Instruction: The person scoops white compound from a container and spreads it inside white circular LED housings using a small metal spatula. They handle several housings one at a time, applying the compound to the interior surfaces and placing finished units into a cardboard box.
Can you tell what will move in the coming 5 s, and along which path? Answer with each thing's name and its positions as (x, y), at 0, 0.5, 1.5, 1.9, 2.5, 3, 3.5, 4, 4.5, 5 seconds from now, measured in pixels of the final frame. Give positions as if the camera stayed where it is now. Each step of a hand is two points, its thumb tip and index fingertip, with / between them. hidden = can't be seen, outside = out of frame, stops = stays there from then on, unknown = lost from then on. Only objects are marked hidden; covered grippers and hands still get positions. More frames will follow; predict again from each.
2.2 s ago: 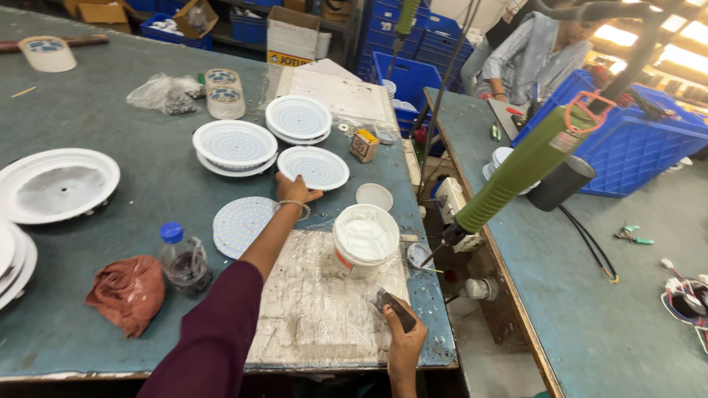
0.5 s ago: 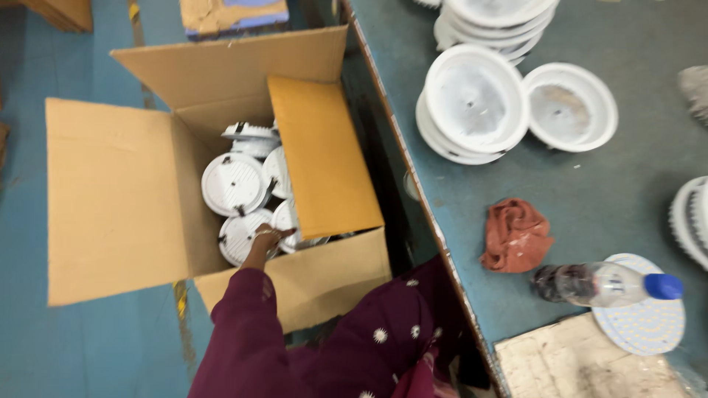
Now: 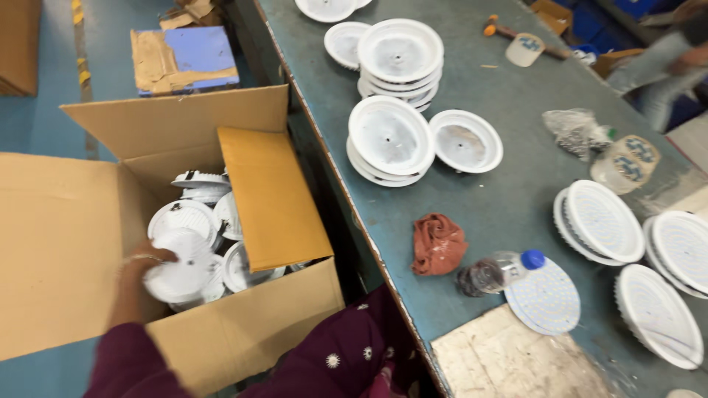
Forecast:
white round lamp housing with metal interior: (180, 265) (357, 347) outside outside outside outside outside outside outside outside
small metal spatula: hidden hidden outside outside outside outside outside outside (510, 373) (484, 392)
left hand: (194, 242)/(173, 245) (322, 335)/(353, 299) (493, 358)/(498, 324) (514, 350)/(522, 360) (515, 347)/(527, 359) (515, 350)/(530, 362) (516, 352)/(528, 364) (511, 350)/(525, 359) stops

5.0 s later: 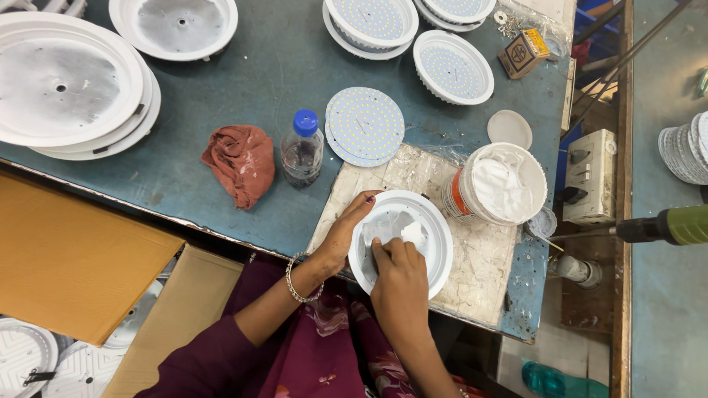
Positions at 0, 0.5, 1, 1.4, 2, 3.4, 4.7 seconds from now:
small metal spatula: (373, 254) (379, 269) (393, 249) (372, 252) (434, 261) (417, 256) (421, 261)
right hand: (384, 269)/(376, 239) (395, 291)/(380, 267) (412, 263)/(400, 247) (393, 294)/(371, 256) (443, 269)/(458, 242) (418, 265)/(425, 248) (423, 272)/(429, 259)

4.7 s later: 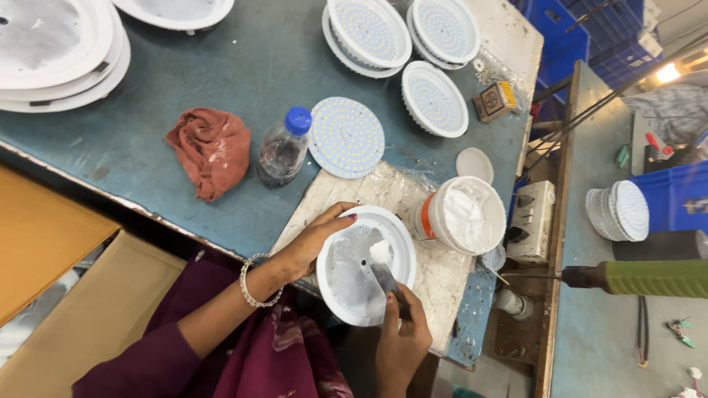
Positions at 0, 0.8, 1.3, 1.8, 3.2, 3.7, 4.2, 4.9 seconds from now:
small metal spatula: (389, 286) (389, 287) (507, 207) (462, 222) (496, 223) (402, 287) (362, 254) (410, 271)
right hand: (390, 298)/(397, 285) (394, 300)/(396, 289) (506, 212)/(514, 210) (467, 226)/(462, 215) (498, 222)/(514, 207) (408, 294)/(411, 261) (354, 293)/(353, 260) (417, 268)/(415, 270)

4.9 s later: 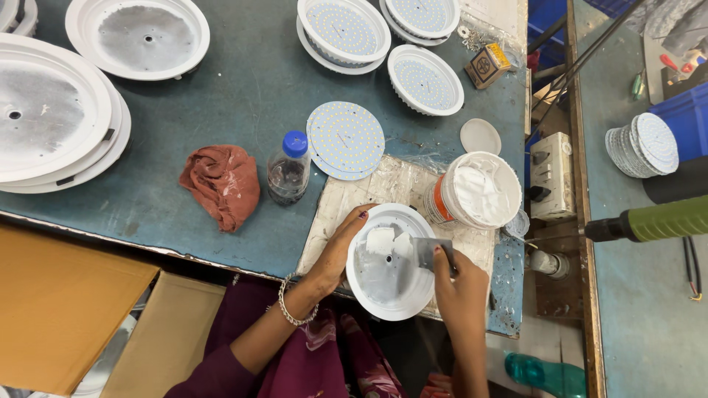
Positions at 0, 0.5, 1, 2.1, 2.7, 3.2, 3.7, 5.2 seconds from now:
white round lamp housing with metal interior: (389, 261) (397, 267) (404, 268) (411, 275) (411, 276) (412, 274) (414, 273) (417, 268)
small metal spatula: (433, 253) (415, 236) (419, 263) (412, 266) (399, 267) (432, 321) (421, 297) (412, 278)
left hand: (364, 217)/(382, 210) (379, 226)/(395, 216) (389, 227)/(404, 217) (392, 239)/(408, 229) (391, 238)/(407, 228) (388, 233)/(406, 223) (385, 235)/(401, 225) (387, 239)/(397, 229)
right hand: (438, 250)/(437, 251) (413, 236)/(414, 228) (430, 274)/(422, 253) (414, 273)/(410, 252) (409, 283)/(401, 256) (434, 319)/(416, 303) (430, 311)/(428, 285) (420, 290)/(410, 266)

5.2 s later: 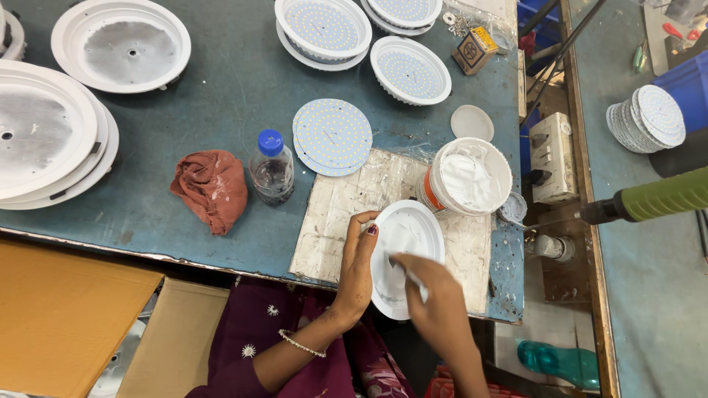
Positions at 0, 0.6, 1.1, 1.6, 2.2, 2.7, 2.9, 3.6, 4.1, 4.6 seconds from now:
white round lamp housing with metal interior: (404, 258) (403, 256) (395, 252) (389, 255) (389, 255) (388, 252) (385, 256) (393, 254) stops
small metal spatula: (400, 268) (403, 289) (380, 289) (425, 243) (421, 241) (363, 265) (413, 239) (418, 301) (394, 282) (402, 255)
left hand: (371, 231)/(382, 221) (365, 228)/(378, 220) (361, 217)/(374, 210) (352, 217)/(366, 210) (348, 219)/(366, 213) (345, 219)/(363, 213) (346, 219)/(364, 213) (350, 216)/(367, 210) (355, 219)/(359, 206) (354, 220)/(360, 208)
right hand: (409, 279)/(397, 256) (399, 298)/(403, 259) (399, 299)/(368, 272) (434, 256)/(427, 236) (417, 243)/(420, 242) (377, 277)/(367, 248) (410, 243)/(411, 236) (417, 302)/(394, 285) (393, 297)/(392, 266) (410, 267)/(407, 238)

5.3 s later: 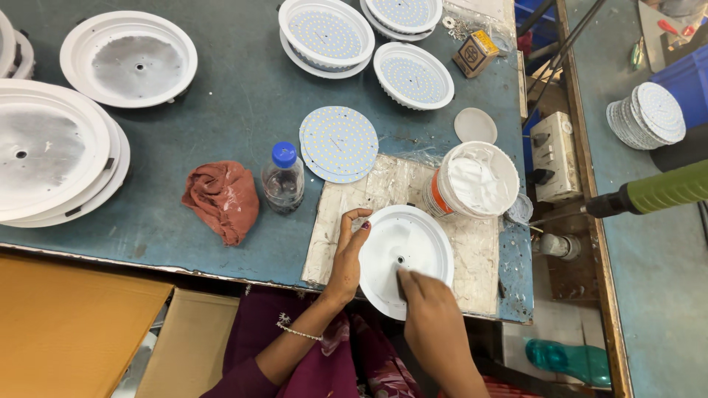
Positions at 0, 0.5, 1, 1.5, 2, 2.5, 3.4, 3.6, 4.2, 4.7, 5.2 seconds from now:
white round lamp housing with metal interior: (403, 261) (393, 251) stops
small metal spatula: (400, 282) (431, 248) (380, 277) (520, 209) (474, 184) (483, 174) (421, 237) (395, 238) (452, 239) (446, 250) (461, 249)
flat round LED board: (338, 142) (338, 142) (338, 142) (338, 142) (342, 144) (397, 153) (408, 242) (411, 246) (402, 255) (393, 252) (388, 256)
left hand: (364, 227)/(371, 216) (363, 217)/(372, 208) (357, 217)/(367, 207) (377, 152)/(332, 101) (381, 152)/(340, 98) (419, 166)/(367, 118) (358, 210)/(420, 203) (357, 218)/(423, 212) (356, 220)/(409, 219) (345, 223)/(398, 220) (331, 224)/(398, 215)
right hand: (415, 301)/(404, 268) (432, 255)/(428, 237) (394, 293)/(383, 265) (527, 222)/(539, 207) (476, 188)/(473, 159) (478, 177)/(493, 154) (419, 251)/(425, 219) (398, 283)/(395, 245) (457, 246)/(448, 229) (461, 254)/(444, 242) (466, 255)/(458, 236)

